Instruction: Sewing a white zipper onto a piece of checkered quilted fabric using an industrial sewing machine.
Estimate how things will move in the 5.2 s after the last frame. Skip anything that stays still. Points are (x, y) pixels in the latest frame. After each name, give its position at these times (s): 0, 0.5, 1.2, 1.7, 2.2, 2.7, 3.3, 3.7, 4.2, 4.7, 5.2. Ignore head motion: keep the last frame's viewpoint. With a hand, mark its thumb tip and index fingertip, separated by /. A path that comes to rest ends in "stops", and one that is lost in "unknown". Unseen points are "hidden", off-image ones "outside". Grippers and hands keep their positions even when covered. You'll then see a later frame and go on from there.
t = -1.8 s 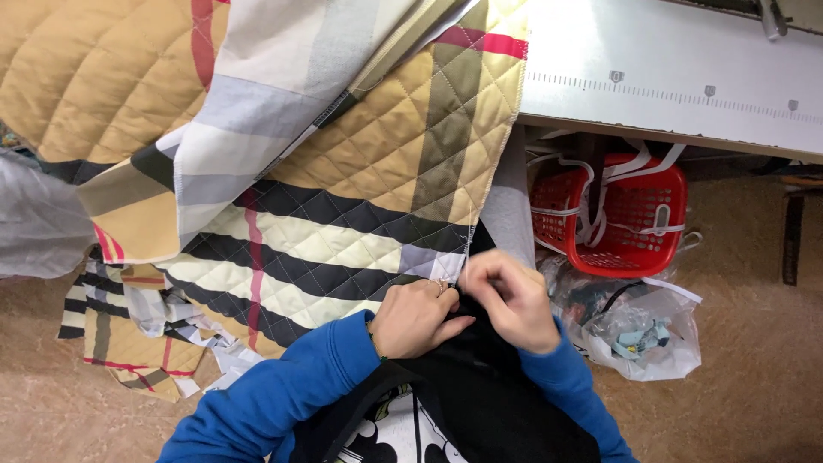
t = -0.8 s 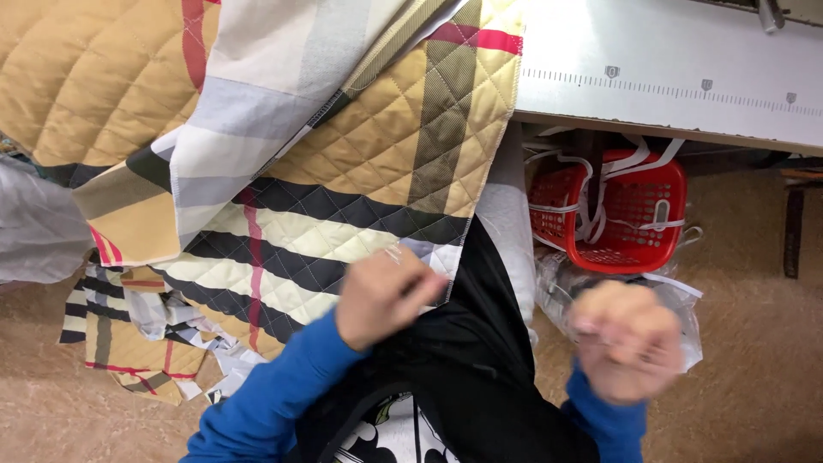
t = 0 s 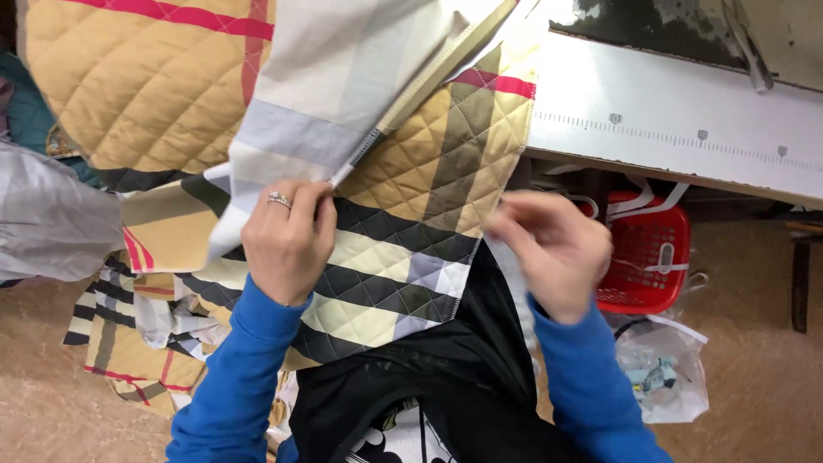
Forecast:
thin checkered fabric panel: (309, 116) (310, 103) (314, 100) (304, 101) (297, 101) (302, 91) (294, 53) (294, 80) stops
white zipper: (489, 45) (489, 45) (489, 45) (489, 45) (489, 45) (489, 45) (489, 45) (376, 131) (361, 101) (382, 112) (444, 221)
left hand: (319, 187)/(325, 186) (288, 157)/(286, 154) (231, 153)/(223, 99) (210, 145)/(195, 59) (198, 140)/(196, 60) (195, 133)/(189, 55) (167, 70)/(152, 12) (355, 181)/(359, 169) (346, 155)/(341, 154) (360, 198)/(355, 196) (450, 322)/(455, 327)
right hand: (484, 216)/(505, 195) (422, 112)/(416, 118) (291, 192)/(286, 168) (305, 182)/(309, 191) (224, 221)/(216, 223) (223, 227)/(235, 223) (328, 249)/(325, 256) (614, 253)/(610, 253) (740, 420)/(741, 415) (730, 427)/(738, 424) (540, 248)/(535, 240)

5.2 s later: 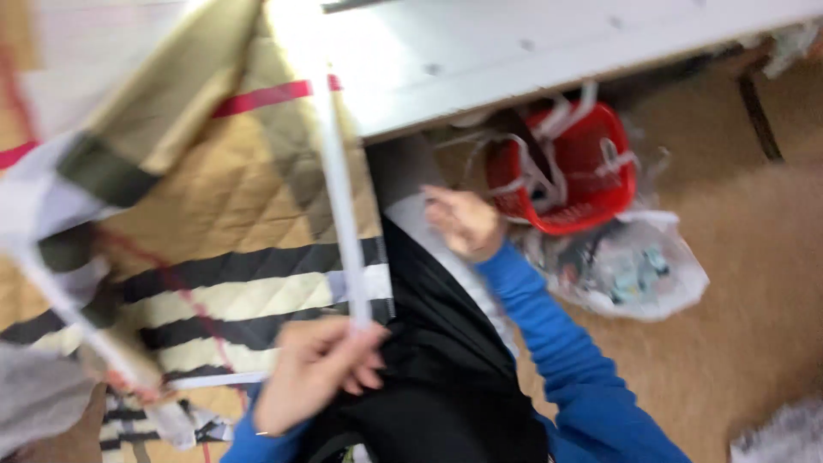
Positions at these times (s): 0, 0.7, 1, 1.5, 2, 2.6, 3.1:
checkered quilted fabric: (244, 219) (205, 232) (207, 234) (194, 232) (210, 233) (74, 204) (115, 176)
thin checkered fabric panel: (103, 161) (103, 161) (103, 161) (103, 161) (153, 157) (236, 185) (292, 170)
white zipper: (345, 231) (384, 247) (383, 250) (371, 243) (358, 243) (373, 346) (381, 341)
left hand: (366, 331)/(380, 331) (398, 368)/(425, 390) (397, 372)/(425, 394) (376, 358)/(399, 376) (149, 285)/(114, 299) (297, 363)/(294, 329) (348, 307)/(356, 305)
right hand: (440, 217)/(431, 212) (388, 319)/(376, 315) (375, 303)/(361, 308) (378, 318)/(366, 314) (359, 317)/(354, 314) (373, 319)/(376, 313) (380, 308)/(389, 299)

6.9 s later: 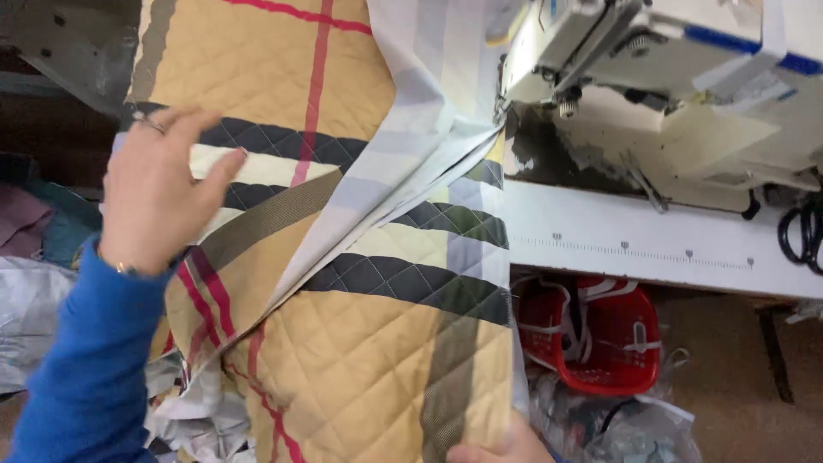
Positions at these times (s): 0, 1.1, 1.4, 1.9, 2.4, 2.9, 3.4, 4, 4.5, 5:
checkered quilted fabric: (360, 283) (291, 247) stops
thin checkered fabric panel: (373, 180) (341, 217) (359, 284) (369, 261) (369, 262) (360, 276) (364, 285) (355, 296) (359, 300) (355, 291)
left hand: (240, 156)/(215, 114) (232, 319)/(252, 299) (243, 404)/(267, 387) (333, 329)/(325, 292) (330, 333)/(310, 298) (332, 371)/(302, 377) (325, 398)/(288, 417) (322, 417)/(286, 441) (317, 432)/(281, 460) (292, 458)/outside
right hand: (446, 449)/(439, 407) (542, 326)/(538, 333) (562, 330)/(567, 336) (496, 303)/(498, 309) (584, 398)/(590, 399) (368, 276)/(369, 266) (376, 333)/(375, 337) (363, 378)/(353, 389) (411, 325)/(413, 337) (380, 336)/(381, 351)

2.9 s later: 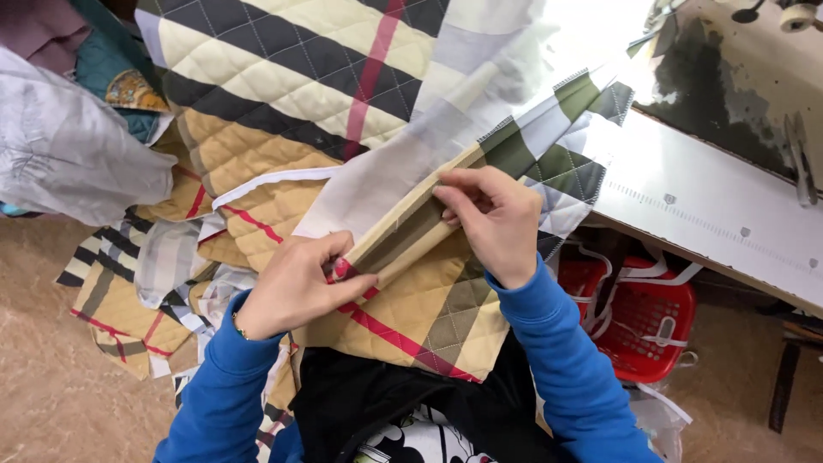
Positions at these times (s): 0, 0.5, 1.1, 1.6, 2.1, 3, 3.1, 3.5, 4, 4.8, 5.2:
thin checkered fabric panel: (418, 186) (423, 196) (415, 206) (417, 211) (415, 200) (393, 217) (392, 218) (414, 206) (425, 167) stops
left hand: (371, 280)/(340, 276) (361, 305)/(320, 314) (361, 325)/(318, 340) (351, 339)/(308, 356) (319, 357)/(272, 378) (238, 427)/(218, 438) (224, 433)/(197, 433) (199, 343)/(152, 374) (439, 294)/(439, 291) (509, 326)/(510, 322) (539, 292)/(545, 290)
right hand: (440, 185)/(444, 173) (436, 252)/(437, 257) (412, 297)/(401, 306) (487, 255)/(483, 268) (447, 257)/(442, 274) (395, 321)/(395, 327) (378, 347)/(377, 354) (509, 349)/(508, 345) (691, 440)/(697, 441) outside (596, 243)/(580, 192)

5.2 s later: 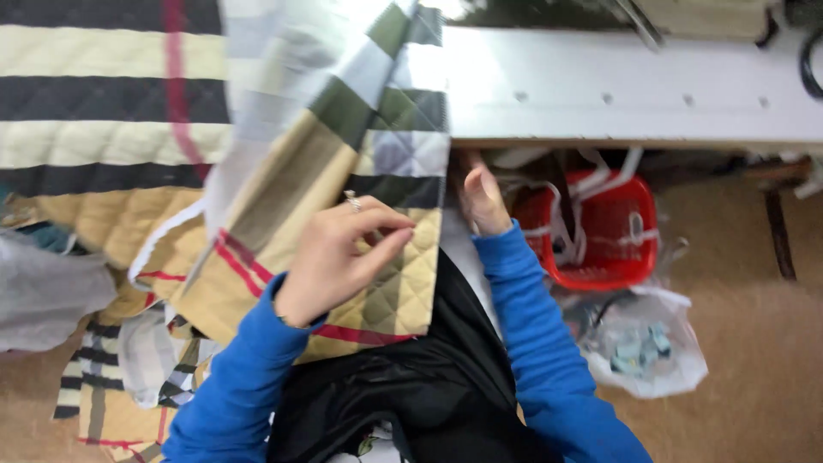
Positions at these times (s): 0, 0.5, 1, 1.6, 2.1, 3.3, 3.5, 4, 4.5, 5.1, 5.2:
checkered quilted fabric: (373, 180) (191, 117) (187, 122) (291, 197) (270, 175) (270, 175) (270, 175) (271, 180) (208, 175) (237, 135) (227, 129)
thin checkered fabric panel: (296, 154) (312, 93) (315, 124) (219, 42) (181, 65) stops
white zipper: (161, 229) (161, 229) (161, 229) (161, 229) (338, 169) (442, 219) (439, 217) (441, 190) (472, 178) (443, 239) (441, 233)
left hand: (406, 232)/(411, 229) (331, 140)/(308, 102) (253, 192)/(244, 142) (42, 42)/(26, 28) (270, 239)/(289, 230) (423, 292)/(430, 288) (418, 294)/(424, 285) (438, 310)/(441, 298) (453, 324)/(459, 310) (444, 338)/(448, 350) (442, 332)/(449, 342)
right hand: (473, 167)/(452, 126) (406, 212)/(400, 213) (404, 271)/(418, 236) (417, 287)/(409, 274) (435, 236)/(433, 227) (470, 246)/(462, 259) (583, 261)/(580, 265) (412, 256)/(414, 219) (469, 249)/(464, 238) (429, 295)/(421, 282) (431, 298)/(419, 280)

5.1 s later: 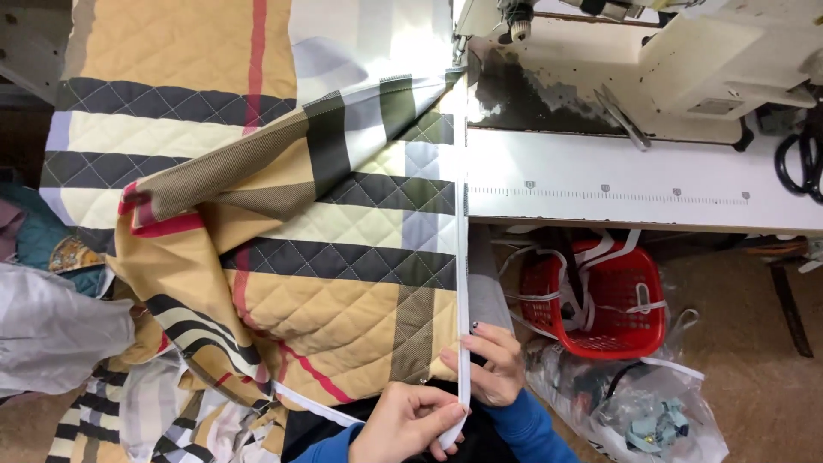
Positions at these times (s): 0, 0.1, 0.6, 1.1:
checkered quilted fabric: (315, 231) (310, 228) (265, 271) (196, 249)
thin checkered fabric panel: (276, 167) (276, 167) (265, 173) (336, 241)
white zipper: (463, 309) (461, 303) (452, 307) (451, 297)
left hand: (466, 408)/(469, 422) (464, 403)/(470, 413) (240, 207)/(200, 190) (335, 404)/(315, 402)
right hand: (453, 366)/(445, 352) (455, 369)/(444, 351) (444, 353)/(442, 350) (438, 352)/(441, 345)

